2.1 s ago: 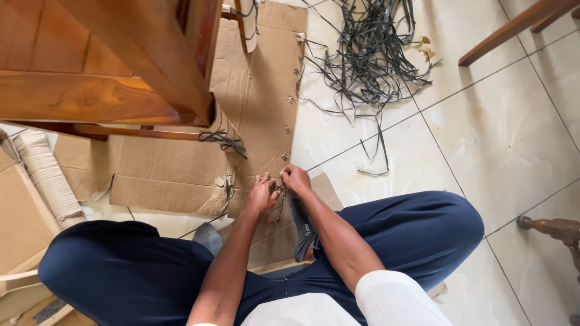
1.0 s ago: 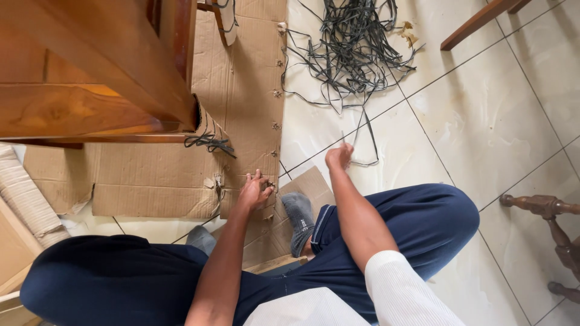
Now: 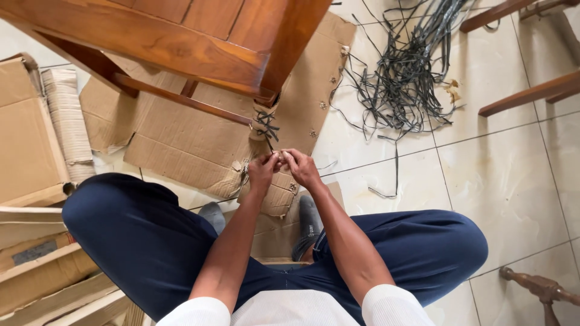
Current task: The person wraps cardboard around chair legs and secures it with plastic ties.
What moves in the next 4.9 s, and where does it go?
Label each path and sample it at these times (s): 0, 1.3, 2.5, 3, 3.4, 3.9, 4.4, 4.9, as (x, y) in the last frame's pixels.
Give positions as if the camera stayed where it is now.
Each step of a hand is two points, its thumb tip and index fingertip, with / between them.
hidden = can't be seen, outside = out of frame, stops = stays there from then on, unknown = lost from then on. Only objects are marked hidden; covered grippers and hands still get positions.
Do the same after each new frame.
black plastic tie: (273, 152) (250, 132) (276, 151) (268, 166) (268, 168) (271, 166) (269, 162) (269, 162)
left hand: (276, 154)/(278, 153) (247, 139)/(244, 126) (254, 154)/(254, 153) (265, 161)/(264, 159) (272, 161)/(270, 160) (273, 163)/(270, 164) (274, 164)/(271, 165) (268, 167)/(270, 164)
right hand: (285, 152)/(283, 150) (260, 117)/(260, 117) (279, 152)/(278, 156) (268, 175)/(267, 174) (265, 179)/(263, 177) (267, 167)/(268, 166) (265, 157)/(267, 153) (272, 157)/(271, 152)

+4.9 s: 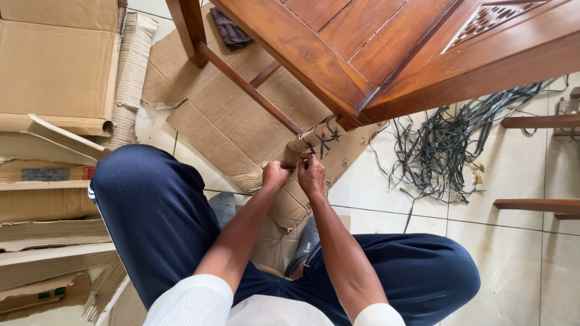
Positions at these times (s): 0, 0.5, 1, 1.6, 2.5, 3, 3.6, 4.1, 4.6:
black plastic tie: (295, 164) (298, 165) (295, 160) (297, 160) (296, 161) (301, 153) (302, 150) (301, 152) (298, 160)
left hand: (291, 168)/(294, 166) (295, 167)/(295, 166) (294, 159)/(291, 157) (289, 158)/(293, 157) (293, 162)/(292, 160) (287, 162)/(289, 156) (285, 155)/(286, 154) (285, 161)/(288, 151) (290, 164)/(293, 158)
right hand: (303, 160)/(303, 156) (304, 164)/(302, 156) (300, 161)/(301, 159) (301, 159)/(303, 156) (302, 165)/(300, 159) (310, 157)/(313, 155) (316, 154)/(318, 153) (305, 162)/(306, 160) (302, 162)/(303, 156)

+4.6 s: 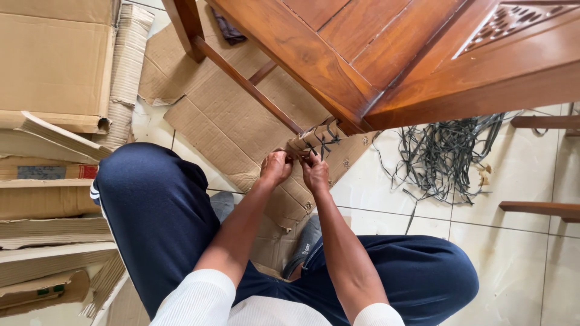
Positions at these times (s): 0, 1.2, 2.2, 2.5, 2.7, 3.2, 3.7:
left hand: (289, 162)/(292, 156) (294, 155)/(291, 154) (295, 152)/(292, 152) (295, 153)/(293, 152) (293, 155)/(292, 150) (294, 155)/(293, 152) (290, 152)/(290, 150)

